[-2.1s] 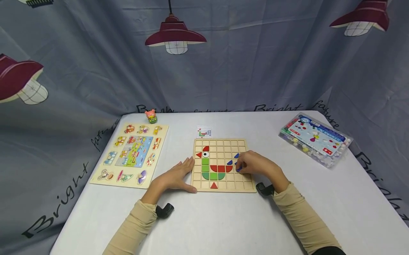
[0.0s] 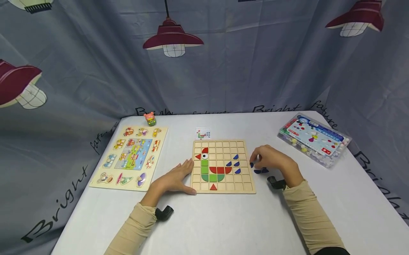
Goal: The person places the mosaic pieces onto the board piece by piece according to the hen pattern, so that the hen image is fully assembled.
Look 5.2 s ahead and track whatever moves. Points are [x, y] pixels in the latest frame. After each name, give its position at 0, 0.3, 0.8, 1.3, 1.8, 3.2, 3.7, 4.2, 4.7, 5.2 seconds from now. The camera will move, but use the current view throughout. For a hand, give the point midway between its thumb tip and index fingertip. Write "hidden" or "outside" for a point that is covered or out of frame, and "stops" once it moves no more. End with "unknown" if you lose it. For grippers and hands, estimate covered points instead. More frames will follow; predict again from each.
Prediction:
blue semicircle mosaic piece: [252, 165] [252, 165] [253, 163] [253, 164] [253, 162] [241, 156] stops
right hand: [257, 166] [255, 166] [257, 164] [258, 165] [259, 164] [246, 159] [246, 159] [249, 159] [255, 166] [263, 174]

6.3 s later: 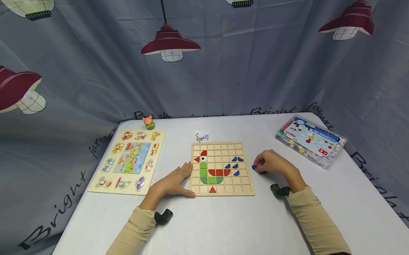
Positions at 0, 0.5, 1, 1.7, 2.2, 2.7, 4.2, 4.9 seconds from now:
blue semicircle mosaic piece: [254, 167] [248, 163] [243, 164] stops
right hand: [260, 170] [253, 165] [247, 166] [246, 167] [247, 168] [256, 165] [264, 170] [265, 171]

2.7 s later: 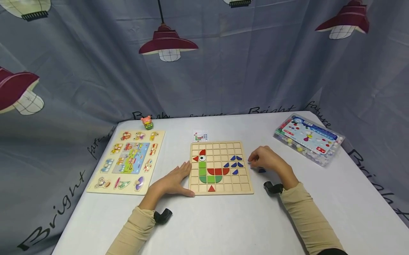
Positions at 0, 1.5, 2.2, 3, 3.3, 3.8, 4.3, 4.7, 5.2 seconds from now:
blue semicircle mosaic piece: [262, 171] [259, 166] [258, 167] [250, 167] [244, 170] stops
right hand: [254, 164] [262, 169] [264, 170] [254, 170] [249, 173] [246, 173] [245, 174] [246, 174] [256, 168]

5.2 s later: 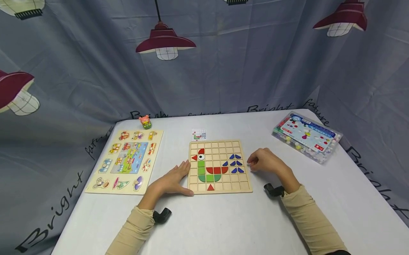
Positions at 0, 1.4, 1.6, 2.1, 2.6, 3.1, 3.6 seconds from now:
blue semicircle mosaic piece: hidden [258, 158] [258, 159] [255, 163] [242, 175] stops
right hand: [255, 167] [262, 160] [262, 161] [259, 165] [247, 177] [245, 180] [245, 181]

